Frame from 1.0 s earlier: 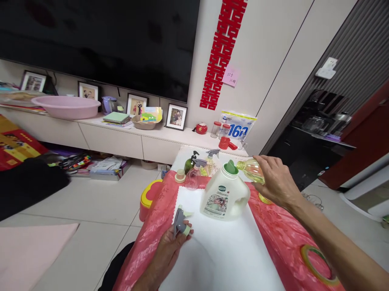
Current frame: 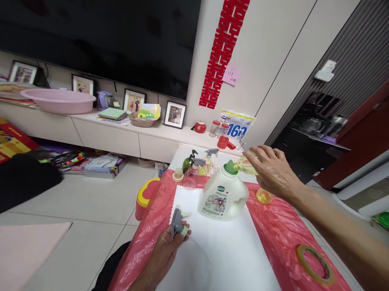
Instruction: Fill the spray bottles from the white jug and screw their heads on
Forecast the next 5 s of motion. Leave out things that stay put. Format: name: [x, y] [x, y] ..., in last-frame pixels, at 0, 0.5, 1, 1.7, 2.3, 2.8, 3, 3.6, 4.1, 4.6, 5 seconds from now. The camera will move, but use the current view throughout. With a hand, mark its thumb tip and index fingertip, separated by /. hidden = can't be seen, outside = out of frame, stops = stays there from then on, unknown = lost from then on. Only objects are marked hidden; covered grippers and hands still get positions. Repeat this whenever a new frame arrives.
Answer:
smooth clear yellow bottle: [248, 164] [247, 158] [246, 154] [252, 237] [216, 254] [200, 252] [201, 252] [202, 255] [203, 256] [204, 252] [204, 262]
grey and pale green spray head: [177, 223] [178, 223] [177, 224] [171, 213] [173, 213] [195, 224] [195, 221] [198, 224] [198, 231] [197, 232] [205, 237]
left hand: [183, 233]/[184, 223] [184, 233]/[184, 223] [183, 232]/[184, 224] [175, 221]/[175, 219] [184, 227]/[180, 214] [197, 239]/[201, 227] [197, 236]/[201, 224] [200, 238]/[204, 230] [198, 246]/[205, 236] [200, 246]/[202, 236] [206, 250]/[202, 239]
right hand: [264, 167]/[246, 154] [260, 158]/[241, 152] [249, 156]/[238, 154] [251, 246]/[248, 216] [217, 271]/[217, 233] [192, 270]/[201, 229] [192, 269]/[202, 229] [192, 271]/[202, 231] [192, 274]/[203, 234] [202, 265]/[205, 233] [207, 249]/[202, 231]

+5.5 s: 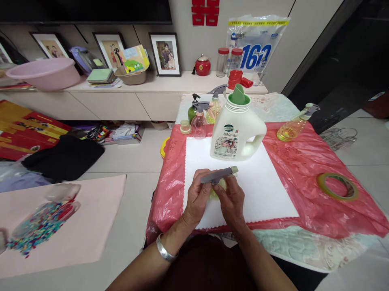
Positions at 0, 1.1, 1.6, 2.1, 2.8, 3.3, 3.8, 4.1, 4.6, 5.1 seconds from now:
left hand: [210, 181]/[216, 172] [212, 181]/[217, 176] [213, 180]/[215, 175] [213, 180]/[212, 175] [214, 181]/[214, 175] [214, 181]/[211, 177] [215, 183]/[212, 178] [213, 182]/[210, 175] [215, 183]/[208, 169] [215, 183]/[208, 167]

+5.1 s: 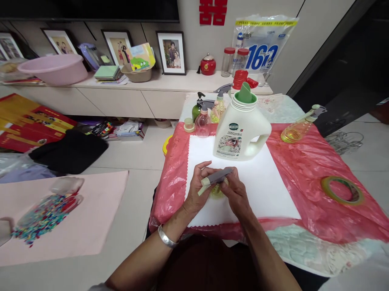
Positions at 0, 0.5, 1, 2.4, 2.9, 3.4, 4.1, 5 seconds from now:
smooth clear yellow bottle: [216, 190] [218, 189] [219, 188] [215, 187] [303, 120] [255, 120] [219, 121] hidden
grey and pale green spray head: [216, 176] [218, 176] [217, 178] [224, 186] [365, 103] [277, 106] [228, 108] hidden
grey and pale green spray head: [318, 111] [318, 111] [318, 111] [318, 111] [318, 111] [318, 111] [318, 111] [327, 117]
left hand: [219, 180]/[211, 165] [218, 180]/[214, 166] [217, 178]/[214, 166] [229, 204]/[214, 172] [199, 164]/[200, 155] stops
right hand: [219, 183]/[215, 174] [219, 184]/[215, 175] [217, 185]/[216, 176] [220, 188]/[220, 179] [348, 104]/[360, 94] unknown

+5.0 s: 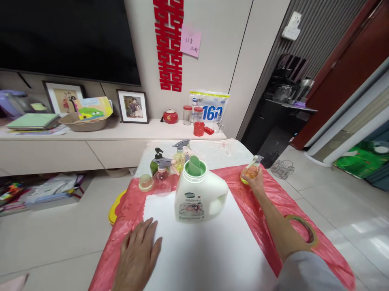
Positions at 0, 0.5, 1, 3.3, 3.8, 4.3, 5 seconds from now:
ribbed clear yellow bottle: [252, 183] [253, 189] outside hidden hidden [236, 271] [232, 168]
grey and pale green spray head: [266, 167] [271, 171] [289, 287] outside outside [92, 285] [116, 287]
left hand: [155, 237]/[156, 225] [154, 237]/[156, 224] [154, 237]/[157, 226] outside outside [119, 279]/[125, 249] [134, 283]/[143, 260]

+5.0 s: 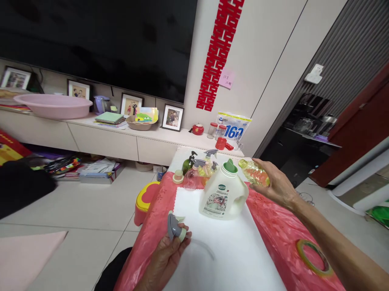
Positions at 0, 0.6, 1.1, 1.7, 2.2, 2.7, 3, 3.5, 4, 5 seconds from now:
ribbed clear yellow bottle: [255, 174] [251, 169] [250, 166] [249, 158] [249, 155] [249, 156] [266, 168] [235, 259] [216, 259] [206, 258]
grey and pale green spray head: [175, 228] [178, 231] [179, 231] [179, 231] [179, 231] [180, 231] [179, 228] [166, 216] [158, 213] [201, 225]
left hand: [180, 235]/[181, 226] [183, 239]/[185, 229] [185, 240]/[186, 230] [184, 241]/[185, 229] [184, 240]/[184, 228] [184, 241]/[185, 229] [184, 239]/[185, 229] [175, 220]/[173, 215] [176, 224]/[168, 209] [205, 241]/[208, 230]
right hand: [252, 181]/[252, 160] [256, 174]/[245, 158] [259, 170]/[243, 156] [261, 159]/[239, 156] [257, 154]/[239, 153] [261, 156]/[239, 152] [267, 178]/[262, 156] [231, 275]/[230, 235] [214, 279]/[213, 236] [198, 278]/[204, 231]

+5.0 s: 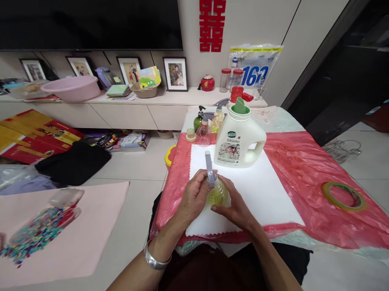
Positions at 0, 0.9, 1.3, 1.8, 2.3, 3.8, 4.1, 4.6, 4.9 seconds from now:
ribbed clear yellow bottle: [218, 193] [220, 199] [220, 200] stops
grey and pale green spray head: [210, 169] [221, 177] [223, 177] [220, 182] [221, 187] [219, 182] [219, 182] [223, 182] [224, 190]
left hand: [214, 181]/[217, 173] [219, 187]/[220, 182] [217, 186]/[217, 181] [219, 190]/[214, 182] [219, 188]/[217, 182] [210, 185]/[212, 184] [214, 186]/[211, 181] [215, 188]/[208, 179] [211, 183]/[207, 179]
right hand: [211, 205]/[215, 175] [223, 190]/[223, 182] [223, 189]/[219, 182] [217, 194]/[218, 183] [221, 190]/[219, 177] [217, 194]/[220, 184] [221, 193]/[214, 182] [222, 194]/[215, 184] [217, 196]/[217, 187]

